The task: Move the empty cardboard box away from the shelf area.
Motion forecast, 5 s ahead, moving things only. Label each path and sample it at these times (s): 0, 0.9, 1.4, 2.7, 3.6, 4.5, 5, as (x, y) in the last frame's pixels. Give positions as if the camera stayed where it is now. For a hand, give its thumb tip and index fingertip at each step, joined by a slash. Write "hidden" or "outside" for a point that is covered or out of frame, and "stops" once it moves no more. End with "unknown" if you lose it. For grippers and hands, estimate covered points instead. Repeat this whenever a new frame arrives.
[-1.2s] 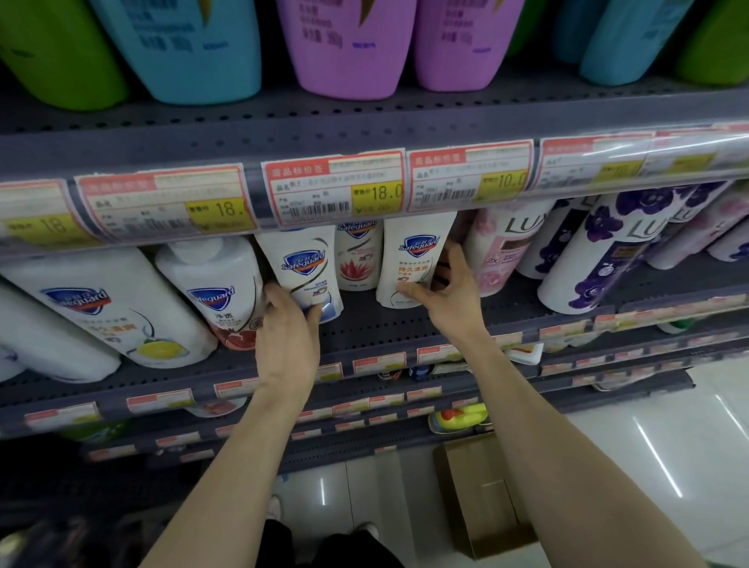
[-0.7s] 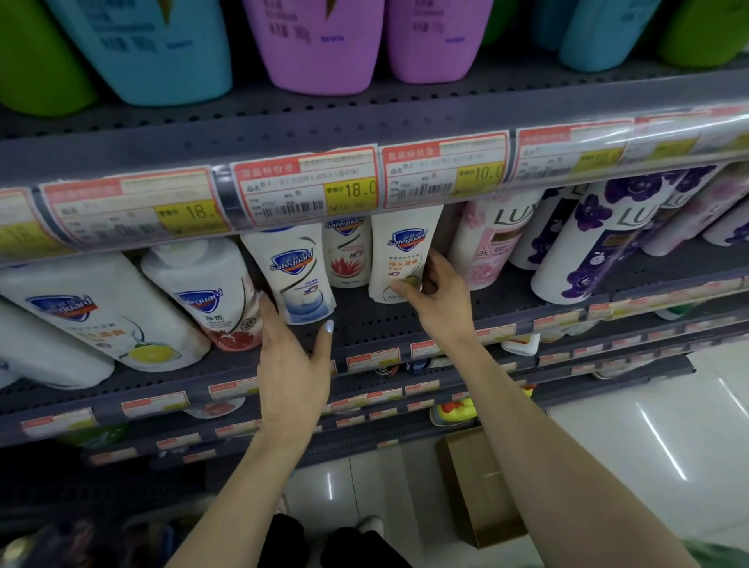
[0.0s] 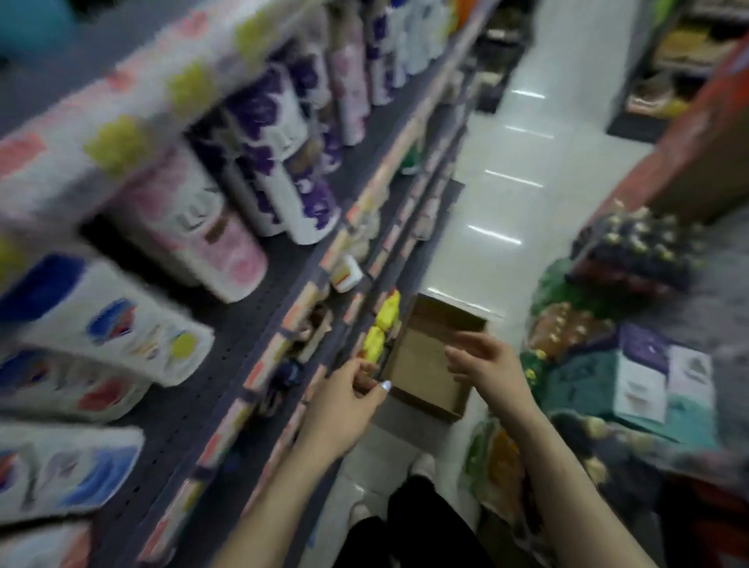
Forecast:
open brown cardboard box: (433, 356) (433, 356) (434, 364) (520, 210) (570, 94) (546, 15) outside
left hand: (391, 386)/(380, 376) (430, 343)/(415, 338) (408, 349)/(399, 333) (485, 154)/(482, 160) (543, 41)/(534, 50) outside outside
right hand: (446, 351)/(449, 337) (472, 365)/(481, 370) (471, 376)/(476, 377) (597, 203)/(596, 214) (644, 64)/(643, 79) outside outside

